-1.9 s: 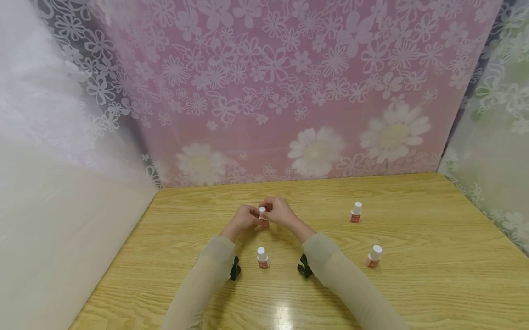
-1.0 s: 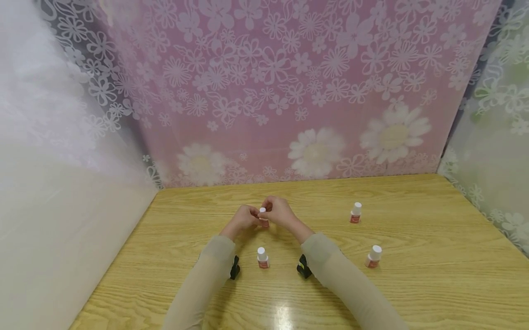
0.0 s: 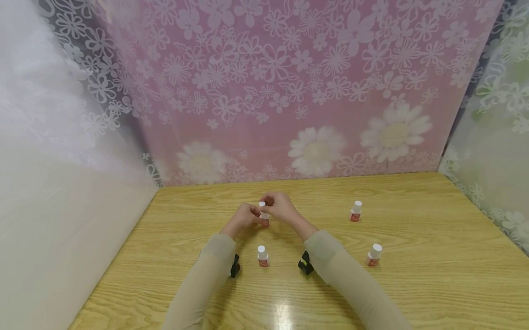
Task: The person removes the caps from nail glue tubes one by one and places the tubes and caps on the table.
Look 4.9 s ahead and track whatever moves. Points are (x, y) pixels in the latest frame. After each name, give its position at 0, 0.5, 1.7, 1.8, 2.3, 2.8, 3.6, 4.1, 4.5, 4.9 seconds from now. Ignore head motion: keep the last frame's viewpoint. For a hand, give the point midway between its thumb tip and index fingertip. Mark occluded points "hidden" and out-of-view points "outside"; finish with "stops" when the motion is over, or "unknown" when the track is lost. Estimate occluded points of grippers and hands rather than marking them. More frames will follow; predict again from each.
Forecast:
white nail glue cap with brush: (262, 205) (262, 201) (264, 199) (264, 199) (264, 200) (263, 200) (270, 195) (276, 195) stops
right hand: (266, 205) (265, 201) (267, 199) (268, 199) (268, 199) (266, 199) (273, 192) (279, 191) (283, 194) (285, 196)

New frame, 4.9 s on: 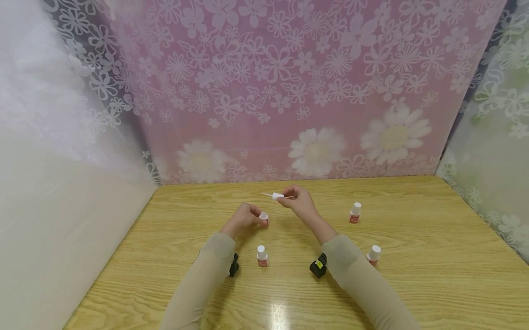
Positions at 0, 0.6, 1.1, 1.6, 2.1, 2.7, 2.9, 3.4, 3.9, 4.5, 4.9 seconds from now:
white nail glue cap with brush: (278, 196) (280, 196) (279, 195) (280, 197) (277, 202) (276, 212) (276, 214) (276, 217) stops
right hand: (285, 196) (287, 199) (286, 198) (285, 197) (282, 204) (281, 213) (281, 215) (280, 218) stops

